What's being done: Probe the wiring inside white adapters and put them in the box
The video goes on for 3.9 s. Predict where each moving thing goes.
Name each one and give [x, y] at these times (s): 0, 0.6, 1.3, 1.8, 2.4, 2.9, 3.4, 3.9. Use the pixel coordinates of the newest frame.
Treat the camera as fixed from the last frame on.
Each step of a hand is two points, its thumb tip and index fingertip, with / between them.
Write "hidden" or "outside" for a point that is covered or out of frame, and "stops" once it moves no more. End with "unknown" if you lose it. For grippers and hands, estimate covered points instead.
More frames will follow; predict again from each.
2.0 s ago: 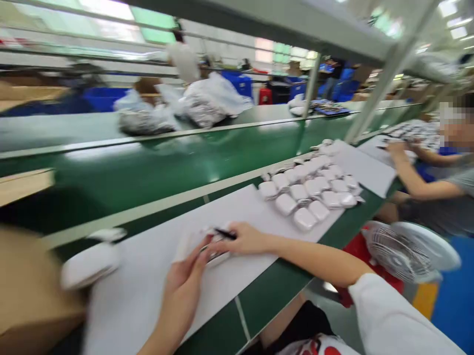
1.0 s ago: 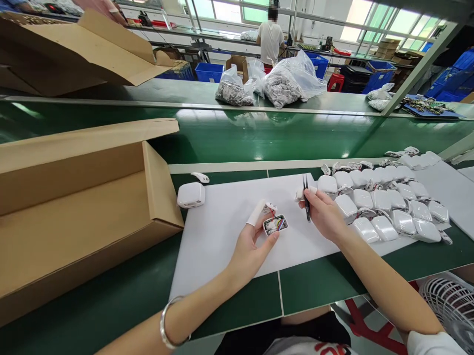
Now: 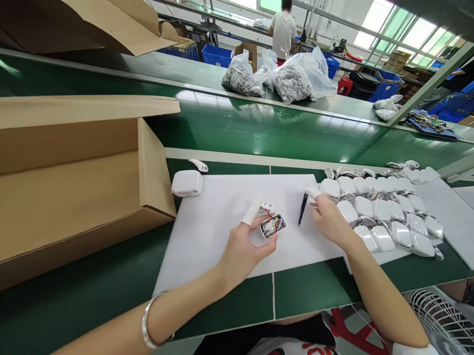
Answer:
black tweezers: [303, 207] [312, 196] [321, 201] [304, 215] [301, 239] [301, 247] [305, 234] [317, 234]
right hand: [315, 208]/[302, 203] [310, 201]/[310, 202] [317, 201]/[313, 199] [301, 215]/[298, 215] [292, 242]/[294, 237] [293, 250]/[289, 250] [298, 237]/[301, 234] [308, 237]/[307, 234]

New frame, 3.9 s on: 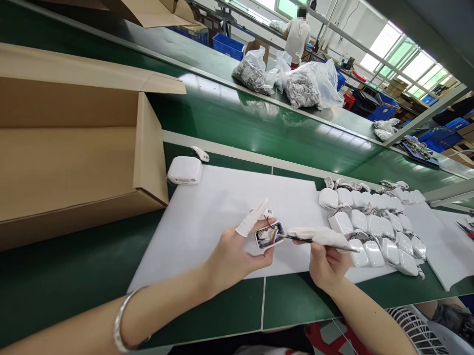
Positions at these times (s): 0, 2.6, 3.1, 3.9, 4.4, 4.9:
white adapter with exposed wiring: [270, 236] [262, 232] [270, 235] [273, 239] [276, 238] [278, 242]
black tweezers: [320, 244] [308, 258] [305, 220] [312, 223] [314, 269] [324, 245]
left hand: [266, 242]/[273, 218] [266, 234]/[267, 215] [271, 241]/[273, 233] [272, 245]/[278, 228] [275, 244]/[282, 231] [274, 251]/[286, 245]
right hand: [310, 246]/[311, 243] [292, 257]/[292, 254] [307, 214]/[306, 218] [315, 215]/[309, 218] [304, 256]/[295, 262] [310, 241]/[302, 233]

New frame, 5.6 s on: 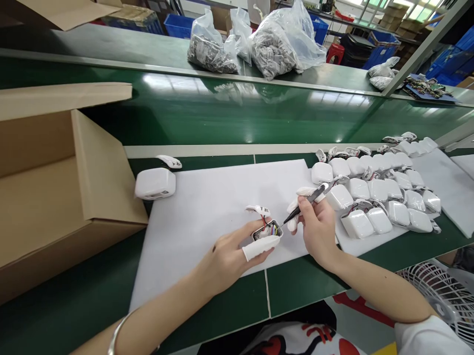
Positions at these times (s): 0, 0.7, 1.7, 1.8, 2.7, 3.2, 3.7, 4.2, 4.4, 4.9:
black tweezers: [305, 203] [295, 216] [289, 219] [290, 217] [289, 205] [286, 208] [297, 202] [295, 187] [306, 186] [307, 216]
left hand: [266, 246]/[272, 234] [266, 245]/[267, 221] [263, 247]/[277, 243] [264, 249]/[277, 242] [264, 252]/[276, 244] [265, 250]/[277, 244] [268, 249]/[274, 244] [270, 246]/[277, 238] stops
right hand: [300, 196]/[297, 197] [287, 215]/[290, 222] [276, 236]/[275, 238] [278, 231]/[277, 233] [271, 231]/[278, 222] [271, 237]/[274, 227] [287, 192]/[279, 207] [301, 203]/[284, 180] [300, 184]/[289, 197] [291, 221]/[282, 230]

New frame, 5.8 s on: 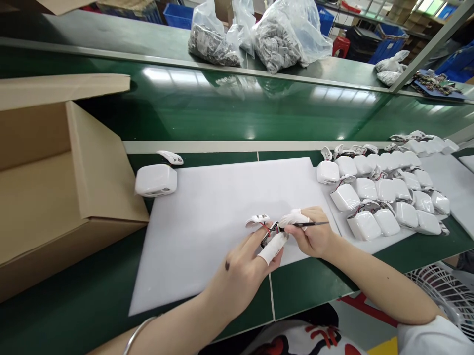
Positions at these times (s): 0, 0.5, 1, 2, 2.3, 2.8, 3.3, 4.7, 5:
black tweezers: [304, 225] [309, 222] [323, 225] [292, 215] [327, 216] [292, 217] [309, 214] [311, 207] [318, 192]
left hand: [276, 247]/[282, 237] [277, 246]/[283, 239] [275, 246]/[284, 238] [278, 246]/[284, 242] [277, 247]/[286, 238] [279, 248]/[283, 246] [277, 248]/[287, 240] [275, 250]/[273, 232] [274, 245]/[268, 216]
right hand: [288, 227]/[290, 235] [295, 227]/[294, 239] [300, 224]/[286, 218] [284, 219]/[283, 228] [311, 216]/[308, 220] [288, 217]/[289, 231] [302, 210]/[301, 223] [312, 198]/[290, 197] [318, 188]/[302, 197]

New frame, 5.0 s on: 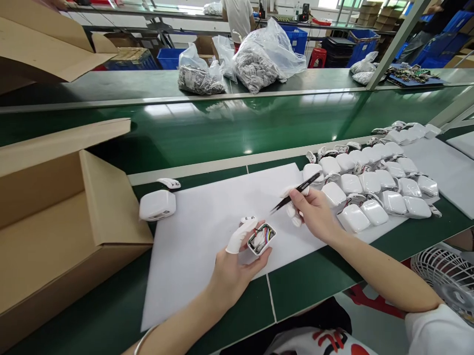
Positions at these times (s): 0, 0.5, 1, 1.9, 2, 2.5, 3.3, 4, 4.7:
black tweezers: [294, 193] [295, 212] [289, 236] [303, 203] [300, 195] [291, 185] [293, 222] [278, 223] [297, 222]
left hand: [266, 248]/[257, 222] [264, 246]/[257, 220] [265, 246]/[258, 220] [268, 249]/[272, 238] [267, 247]/[272, 239] [266, 248]/[270, 239] [267, 247]/[272, 238] [267, 249]/[273, 241] [267, 249]/[274, 242]
right hand: [291, 190]/[283, 201] [284, 218]/[289, 235] [272, 241]/[267, 237] [291, 206]/[288, 219] [288, 199]/[284, 208] [285, 189]/[280, 192] [277, 226]/[289, 241] [271, 228]/[285, 241] [285, 229]/[282, 240]

